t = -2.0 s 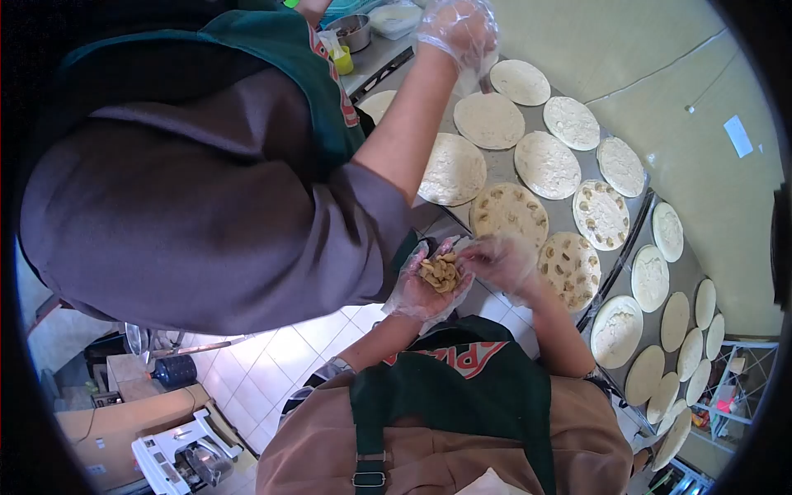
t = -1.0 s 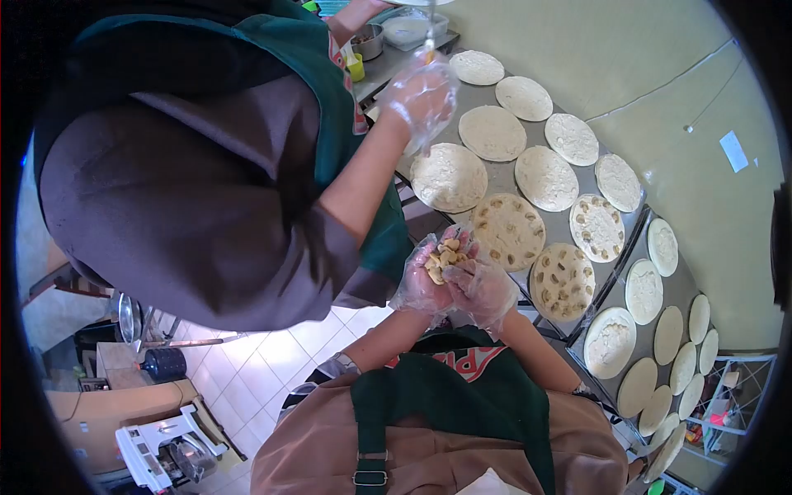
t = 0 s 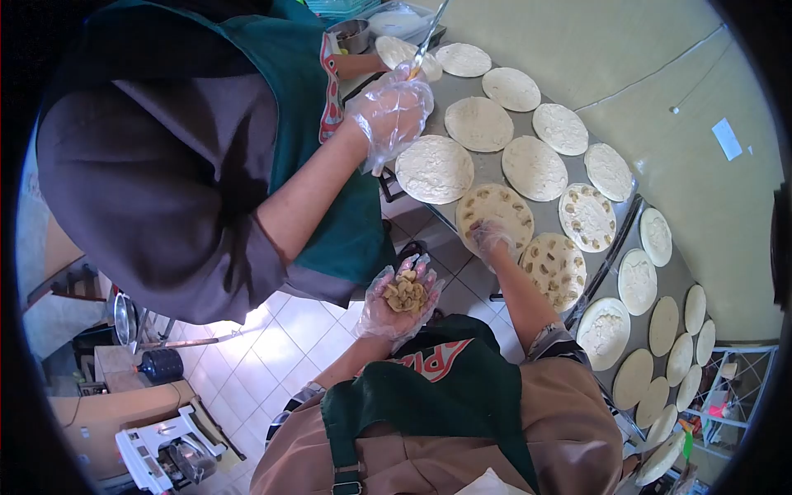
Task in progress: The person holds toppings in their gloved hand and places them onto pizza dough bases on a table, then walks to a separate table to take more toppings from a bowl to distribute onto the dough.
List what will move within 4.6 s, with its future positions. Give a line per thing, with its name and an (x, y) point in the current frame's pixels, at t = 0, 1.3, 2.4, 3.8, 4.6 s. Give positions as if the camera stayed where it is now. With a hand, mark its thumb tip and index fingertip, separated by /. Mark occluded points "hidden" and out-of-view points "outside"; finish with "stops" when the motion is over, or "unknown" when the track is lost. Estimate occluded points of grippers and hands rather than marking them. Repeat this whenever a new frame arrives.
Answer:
handful of sliced mushrooms: (405, 292) (437, 287) (432, 295) (405, 289) (416, 272)
left hand: (391, 273)/(408, 261) (430, 263)/(455, 262) (429, 272)/(447, 269) (390, 265)/(410, 256) (405, 254)/(426, 235)
right hand: (471, 233)/(473, 230) (459, 266)/(455, 253) (453, 282)/(451, 273) (461, 215)/(459, 214) (453, 268)/(451, 263)

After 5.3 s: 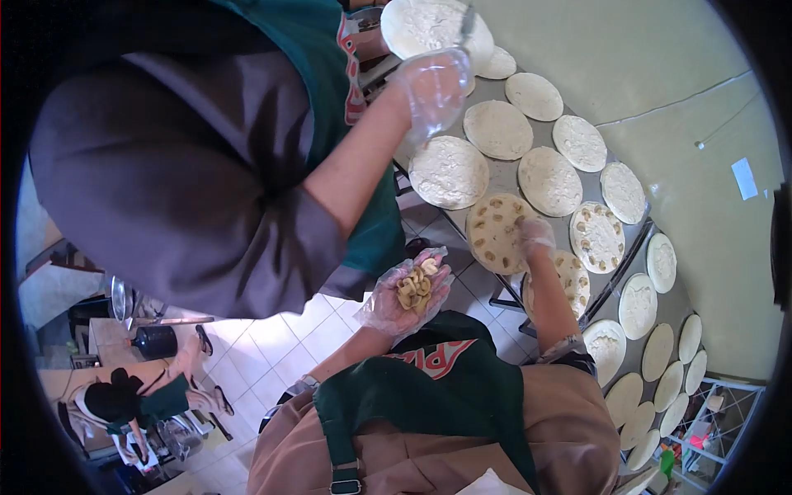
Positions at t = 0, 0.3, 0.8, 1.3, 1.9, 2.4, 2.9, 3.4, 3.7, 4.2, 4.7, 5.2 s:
handful of sliced mushrooms: (416, 288) (425, 285) (433, 287) (434, 286) (429, 285) (430, 281) (421, 283) (412, 285) (414, 286) (415, 286) (409, 289) (441, 301)
left hand: (407, 271)/(428, 253) (417, 266)/(442, 250) (430, 264)/(457, 251) (425, 267)/(451, 248) (422, 267)/(447, 247) (418, 265)/(441, 244) unknown
right hand: (523, 227)/(520, 223) (471, 276)/(470, 263) (449, 297)/(452, 276) (458, 291)/(458, 281) (463, 294)/(456, 281) (435, 314)/(443, 302) (521, 264)/(519, 258) (518, 247)/(517, 243) (513, 249)/(514, 244) (516, 237)/(514, 227) (495, 236)/(499, 229) (492, 254)/(486, 253)

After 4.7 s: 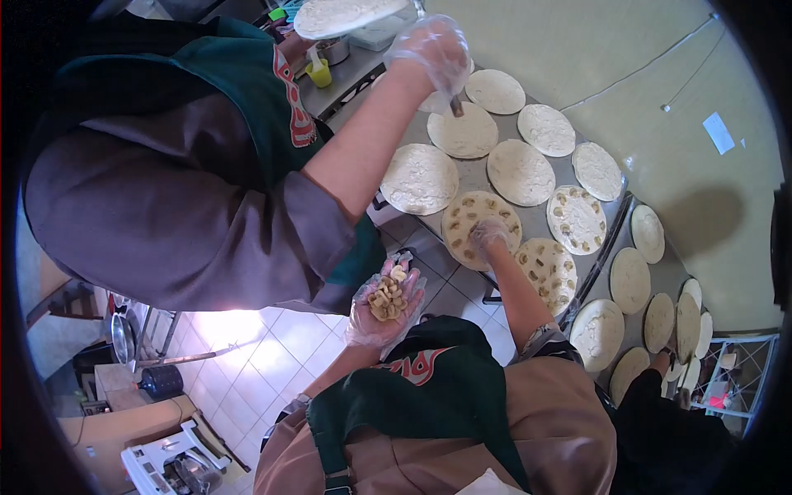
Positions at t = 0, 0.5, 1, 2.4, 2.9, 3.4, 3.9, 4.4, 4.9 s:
handful of sliced mushrooms: (387, 297) (420, 304) (457, 342) (547, 260) (562, 224) (549, 223) (548, 219) (528, 211) (541, 208)
left hand: (376, 283)/(392, 261) (415, 287)/(437, 270) (464, 324)/(486, 332) (545, 243)/(561, 247) (563, 202)/(577, 205) (553, 202)/(572, 207) (547, 199)/(565, 203) (524, 190)/(541, 194) (536, 183)/(555, 193)
right hand: (473, 235)/(475, 227) (469, 252)/(464, 252) (466, 331)/(454, 322) (574, 260)/(571, 255) (595, 224)/(590, 214) (565, 222)/(564, 210) (595, 212)/(587, 210) (584, 225)/(585, 222) (585, 215)/(583, 212)

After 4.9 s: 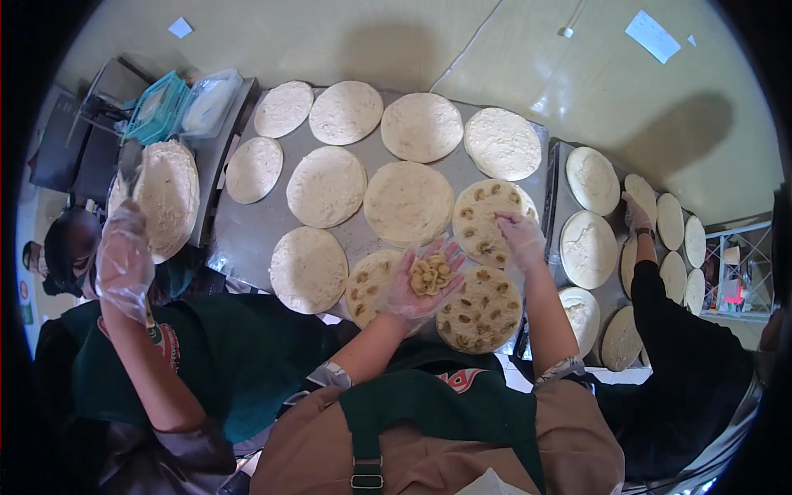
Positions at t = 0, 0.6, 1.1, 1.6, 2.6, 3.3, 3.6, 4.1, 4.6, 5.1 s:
handful of sliced mushrooms: (429, 275) (440, 281) (429, 279) (423, 275) (423, 274) (427, 267) (422, 276) (433, 271) (415, 274) (373, 297)
left hand: (411, 250)/(443, 240) (425, 248)/(453, 250) (407, 252)/(444, 247) (396, 245)/(439, 240) (408, 244)/(443, 231) (411, 246)/(444, 230) (406, 245)/(443, 229) (407, 247)/(440, 234) (387, 251)/(423, 235) (342, 283)/(374, 264)
right hand: (500, 223)/(498, 217) (447, 275)/(444, 268) (490, 206)/(494, 205) (469, 233)/(467, 227) (441, 281)/(436, 263) (426, 288)/(415, 274) (439, 275)/(433, 265) (471, 260)/(457, 250) (501, 244)/(493, 235) (444, 223)/(443, 222)

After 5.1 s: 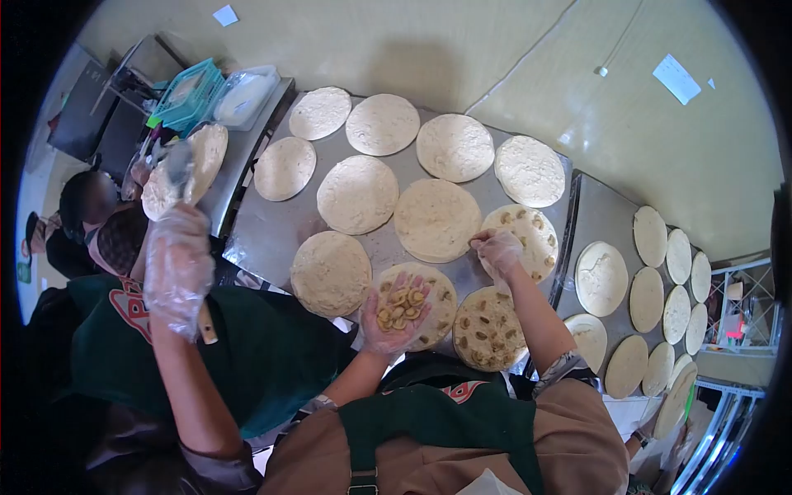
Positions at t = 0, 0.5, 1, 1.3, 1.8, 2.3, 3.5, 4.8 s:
handful of sliced mushrooms: (401, 306) (381, 311) (388, 305) (390, 297) (405, 281) (400, 288) (387, 273) (388, 281)
left hand: (372, 289)/(404, 274) (349, 296)/(381, 279) (357, 288)/(388, 272) (358, 281)/(392, 265) (378, 262)/(414, 249) (378, 268)/(412, 257) (362, 257)/(394, 243) (371, 260)/(396, 246)
right hand: (471, 242)/(470, 241) (473, 232)/(479, 229) (476, 225)/(479, 221) (474, 222)/(477, 216) (427, 267)/(414, 254) (477, 209)/(476, 204) (436, 187)/(438, 181) (429, 187)/(433, 185)

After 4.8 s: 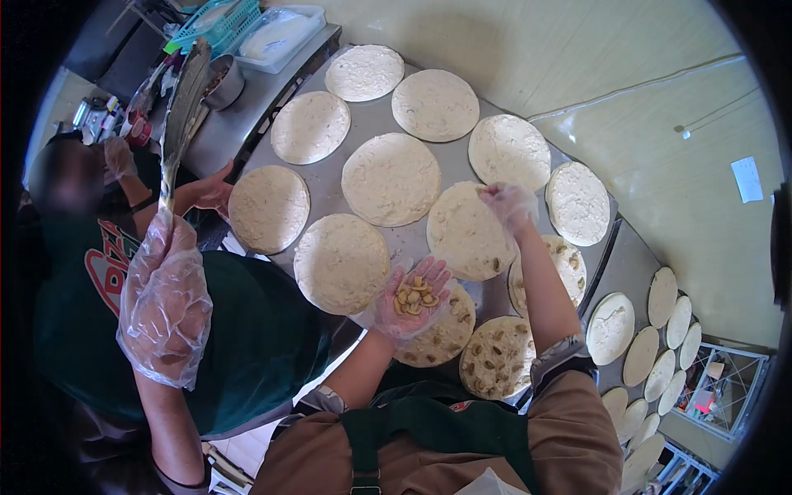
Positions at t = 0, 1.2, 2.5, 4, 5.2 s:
handful of sliced mushrooms: (415, 297) (402, 304) (436, 331) (328, 278) (396, 322)
left hand: (400, 269)/(432, 259) (386, 278)/(418, 268) (418, 304)/(447, 296) (316, 249)/(348, 244) (392, 292)/(421, 280)
right hand: (479, 196)/(482, 193) (476, 191)/(480, 184) (471, 325)/(464, 322) (451, 202)/(452, 199) (410, 332)/(410, 317)

